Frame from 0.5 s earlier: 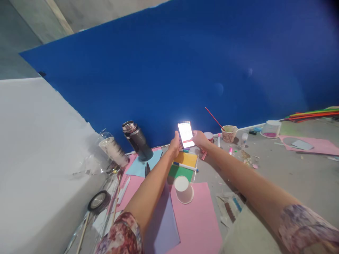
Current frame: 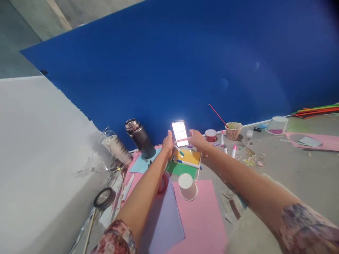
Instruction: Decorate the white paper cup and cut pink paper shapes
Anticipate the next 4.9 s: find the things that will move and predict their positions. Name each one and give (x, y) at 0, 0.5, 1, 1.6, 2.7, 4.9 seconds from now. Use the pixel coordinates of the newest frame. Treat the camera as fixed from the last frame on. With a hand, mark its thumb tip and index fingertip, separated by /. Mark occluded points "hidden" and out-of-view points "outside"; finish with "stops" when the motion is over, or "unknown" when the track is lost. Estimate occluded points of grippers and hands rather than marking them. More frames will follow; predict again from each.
left hand: (169, 128)/(175, 134) outside/(223, 253) outside (264, 253)/outside outside (169, 202)/(169, 192)
right hand: (183, 135)/(185, 133) (203, 192)/(209, 193) (201, 164)/(204, 173) (240, 161)/(242, 157) (244, 156)/(247, 158) (223, 187)/(221, 185)

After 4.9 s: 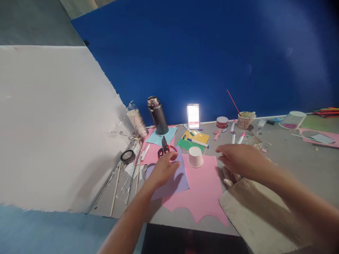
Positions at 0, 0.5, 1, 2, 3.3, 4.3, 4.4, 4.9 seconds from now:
white paper cup: (195, 157) (195, 157) (195, 157) (195, 157) (189, 148) stops
white marker with blue ends: (198, 143) (196, 139) (204, 138) (230, 127) (212, 148) (209, 152) stops
left hand: (180, 163)/(180, 158) (189, 142)/(186, 139) (190, 144)/(191, 145) (192, 163)/(186, 145) (183, 139)/(193, 141) stops
right hand: (226, 159)/(224, 158) (200, 142)/(203, 144) (204, 135)/(205, 138) (226, 122)/(230, 126) (205, 148)/(205, 150) (203, 152)/(202, 155) (203, 152)/(202, 154) (204, 151)/(203, 151)

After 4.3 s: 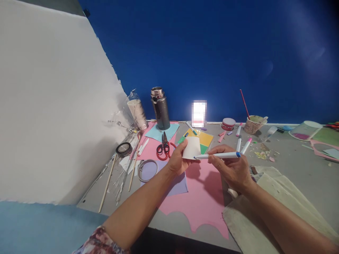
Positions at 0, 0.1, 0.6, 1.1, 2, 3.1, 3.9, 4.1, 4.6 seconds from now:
right hand: (209, 155)/(208, 158) (211, 154)/(209, 156) (211, 153)/(210, 154) (211, 153)/(210, 154) (211, 153)/(210, 154) (209, 156)/(208, 156) (207, 155)/(207, 153) (208, 154)/(208, 152) (211, 152)/(210, 151)

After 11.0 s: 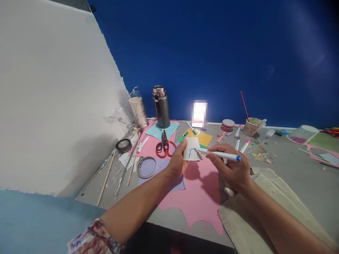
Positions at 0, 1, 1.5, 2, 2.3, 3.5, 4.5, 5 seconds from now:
white marker with blue ends: (218, 154) (220, 154) (221, 154) (228, 149) (224, 154) (218, 159) stops
left hand: (187, 137)/(196, 139) (185, 138)/(195, 139) (185, 138)/(195, 140) (189, 139)/(195, 143) (189, 139)/(196, 142) (190, 139)/(193, 146) (190, 140)/(197, 144) (189, 139)/(197, 143)
right hand: (210, 153)/(208, 153) (211, 152)/(210, 152) (212, 152)/(211, 153) (219, 147)/(218, 150) (215, 151)/(213, 153) (209, 157)/(207, 158) stops

